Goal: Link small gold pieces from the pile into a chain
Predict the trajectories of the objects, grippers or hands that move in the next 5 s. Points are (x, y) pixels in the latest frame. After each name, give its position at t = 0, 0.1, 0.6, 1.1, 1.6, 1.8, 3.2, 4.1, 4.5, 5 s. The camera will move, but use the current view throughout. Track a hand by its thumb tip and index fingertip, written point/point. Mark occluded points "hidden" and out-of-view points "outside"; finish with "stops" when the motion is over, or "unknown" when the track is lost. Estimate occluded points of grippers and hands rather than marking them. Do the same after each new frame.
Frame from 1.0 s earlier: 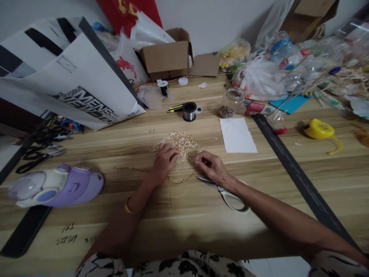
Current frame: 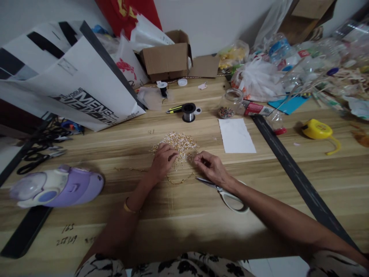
left hand: (178, 155)/(179, 156) (178, 154)/(179, 155) (184, 153)/(185, 155) (181, 152)/(182, 154) (181, 151)/(182, 153) (180, 151)/(182, 152) (178, 151)/(179, 154) (177, 151)/(179, 152) (178, 151)/(180, 148) (184, 153)/(185, 153)

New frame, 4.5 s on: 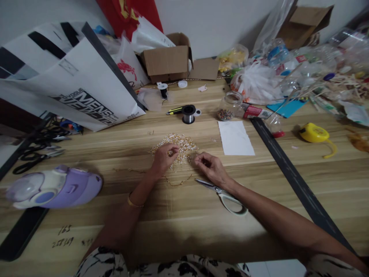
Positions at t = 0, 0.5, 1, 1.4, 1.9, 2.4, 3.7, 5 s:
small gold piece: hidden (185, 154) (191, 158) (192, 159) (193, 160) (193, 159) hidden hidden
left hand: (177, 153)/(180, 150) (183, 155)/(184, 155) (189, 160)/(190, 160) (191, 160)/(192, 162) (191, 161)/(193, 162) (192, 161)/(193, 162) (192, 161)/(194, 164) (193, 163)/(194, 165)

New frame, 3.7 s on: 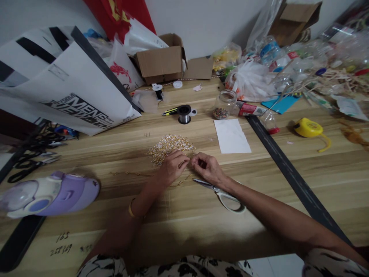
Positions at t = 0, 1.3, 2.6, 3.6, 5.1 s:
left hand: (189, 162)/(190, 164) (190, 163)/(191, 165) (190, 162)/(191, 162) (189, 161)/(190, 160) (176, 154)/(177, 155)

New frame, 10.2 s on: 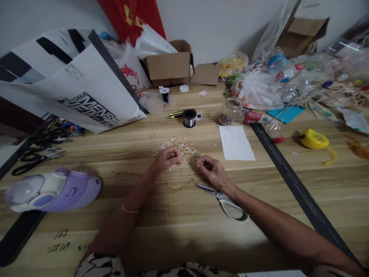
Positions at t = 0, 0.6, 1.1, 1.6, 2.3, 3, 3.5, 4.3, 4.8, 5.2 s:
small gold piece: hidden (185, 161) (186, 162) (191, 163) (193, 164) (193, 164) (194, 165) (195, 166) hidden hidden
left hand: (182, 159)/(179, 160) (186, 160)/(183, 164) (187, 160)/(187, 165) (191, 162)/(188, 167) (193, 164)/(189, 169) (192, 164)/(190, 168) (194, 165)/(191, 169) (195, 168)/(194, 170) stops

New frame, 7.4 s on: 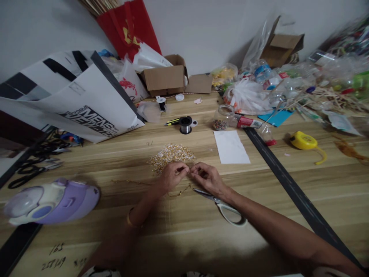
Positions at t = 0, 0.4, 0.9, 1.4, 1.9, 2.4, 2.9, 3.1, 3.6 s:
left hand: (188, 169)/(188, 174) (187, 170)/(186, 175) (167, 176)/(169, 177) (168, 173)/(168, 177) (166, 169)/(167, 172) (171, 172)/(173, 172) (171, 170)/(172, 174) (172, 169)/(173, 171) (173, 168)/(172, 171)

